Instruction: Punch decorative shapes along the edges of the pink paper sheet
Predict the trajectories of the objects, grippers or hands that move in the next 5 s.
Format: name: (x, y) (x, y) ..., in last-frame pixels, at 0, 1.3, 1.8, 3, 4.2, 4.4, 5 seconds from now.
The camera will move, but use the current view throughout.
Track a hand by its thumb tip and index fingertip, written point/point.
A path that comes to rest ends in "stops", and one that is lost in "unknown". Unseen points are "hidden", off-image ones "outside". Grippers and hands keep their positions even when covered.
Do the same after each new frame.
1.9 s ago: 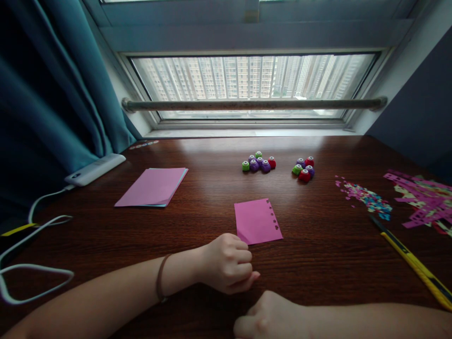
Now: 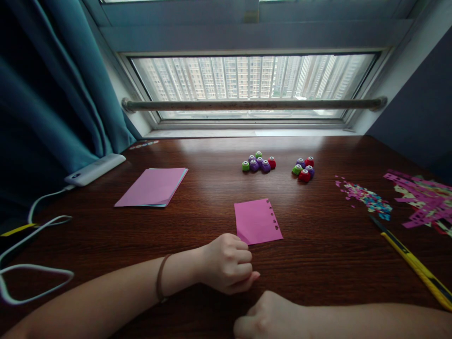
purple mini craft punch: (266, 167) (266, 167) (266, 167) (267, 167) (282, 218) (281, 222) (280, 222)
left hand: (256, 274)/(237, 277) (256, 273)/(237, 278) (256, 273)/(237, 277) (255, 274)/(240, 276) (251, 230)/(258, 216) stops
right hand: outside outside outside (267, 171)/(268, 163) (291, 225)/(284, 218) (291, 230)/(284, 222) (289, 230)/(284, 222)

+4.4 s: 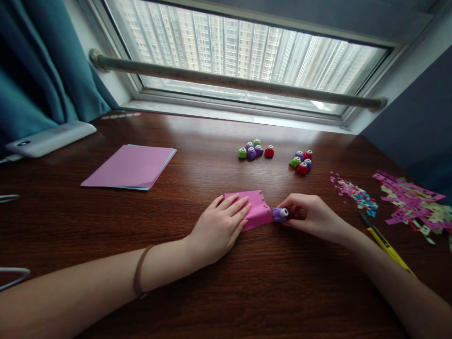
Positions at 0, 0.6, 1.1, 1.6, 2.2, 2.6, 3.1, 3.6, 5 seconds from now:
purple mini craft punch: (280, 215) (280, 215) (276, 220) (272, 221) (274, 222) (276, 227) (274, 226) (274, 225) (302, 181)
left hand: (246, 221)/(254, 207) (246, 222)/(253, 207) (248, 225)/(252, 204) (248, 225)/(253, 203) (257, 229)/(267, 205) (267, 239)/(280, 215) (264, 235)/(280, 218) (260, 234)/(275, 209) (256, 231)/(259, 207)
right hand: (287, 222)/(281, 215) (286, 223)/(281, 215) (283, 226)/(275, 217) (279, 227)/(268, 216) (274, 210)/(270, 195) (271, 214)/(269, 197) (271, 214)/(269, 198) (272, 212)/(272, 197) (298, 184)/(301, 177)

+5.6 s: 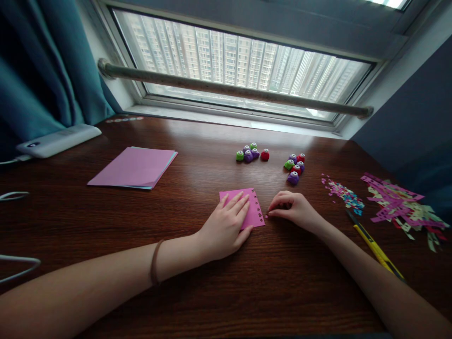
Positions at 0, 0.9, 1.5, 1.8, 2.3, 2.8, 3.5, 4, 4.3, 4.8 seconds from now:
pink paper sheet with punched edge: (245, 208) (245, 208) (246, 219) (250, 228) (253, 232) (252, 232) (255, 236) (251, 230) stops
red mini craft punch: (265, 155) (265, 155) (265, 155) (265, 155) (265, 155) (265, 155) (265, 155) (266, 159) (274, 198) (274, 204)
tiny pink paper cutout: (266, 216) (298, 185) hidden hidden hidden hidden hidden hidden hidden hidden
left hand: (252, 228)/(253, 203) (253, 228)/(251, 203) (256, 230)/(252, 205) (253, 225)/(251, 206) (253, 233)/(252, 211) (255, 234)/(252, 205) (247, 214)/(246, 219) (244, 207)/(244, 209) stops
right hand: (269, 212)/(270, 211) (300, 185)/(301, 185) (343, 183)/(338, 183) (338, 180)/(335, 178) (281, 199)/(280, 199) (266, 217)/(266, 218) (268, 166)/(270, 165) (262, 165)/(264, 157) (272, 206)/(272, 193) (274, 215)/(272, 200)

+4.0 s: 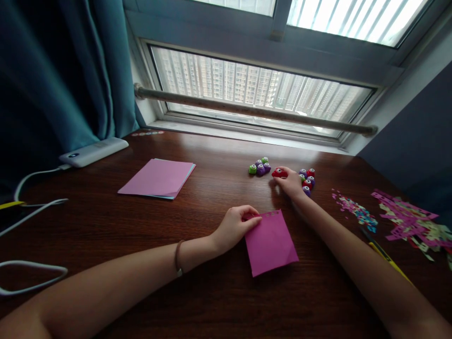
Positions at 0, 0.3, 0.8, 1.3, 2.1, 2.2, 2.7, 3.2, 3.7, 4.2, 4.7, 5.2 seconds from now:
pink paper sheet with punched edge: (270, 242) (270, 241) (270, 244) (268, 247) (267, 250) (267, 250) (271, 250) stops
red mini craft punch: (279, 173) (290, 211) (291, 217) (288, 221) (283, 228) (283, 228) (283, 228) (282, 228) (282, 227) (284, 231) stops
left hand: (262, 219)/(261, 220) (263, 217)/(262, 218) (264, 219)/(263, 220) (264, 222)/(265, 223) (264, 226)/(265, 229) (264, 229)/(264, 227) (273, 259)/(276, 241) (274, 261)/(277, 240) (273, 255)/(279, 233) (282, 250)/(288, 222) (279, 240)/(289, 227) (277, 242)/(290, 226)
right hand: (275, 179)/(276, 171) (288, 219)/(287, 206) (291, 227)/(288, 213) (289, 231)/(286, 218) (285, 234)/(280, 223) (285, 234)/(280, 222) (287, 235)/(282, 215) (287, 234)/(281, 216) (288, 232)/(283, 216) (290, 241)/(282, 228) (289, 239)/(285, 237) (291, 239)/(282, 234)

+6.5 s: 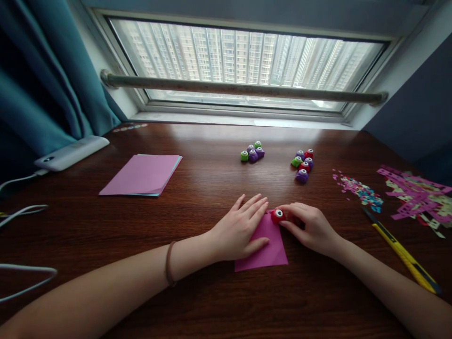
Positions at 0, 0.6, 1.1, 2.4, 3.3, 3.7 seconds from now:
red mini craft punch: (278, 217) (279, 219) (282, 214) (299, 186) stops
left hand: (269, 242)/(271, 205) (270, 243)/(272, 208) (270, 243)/(271, 208) (268, 243)/(268, 221) (276, 242)/(268, 253) (275, 244)/(274, 253)
right hand: (283, 223)/(277, 213) (285, 225)/(277, 217) (287, 221)/(281, 214) (298, 191)/(302, 184) (274, 227)/(275, 229) (269, 241)/(271, 242)

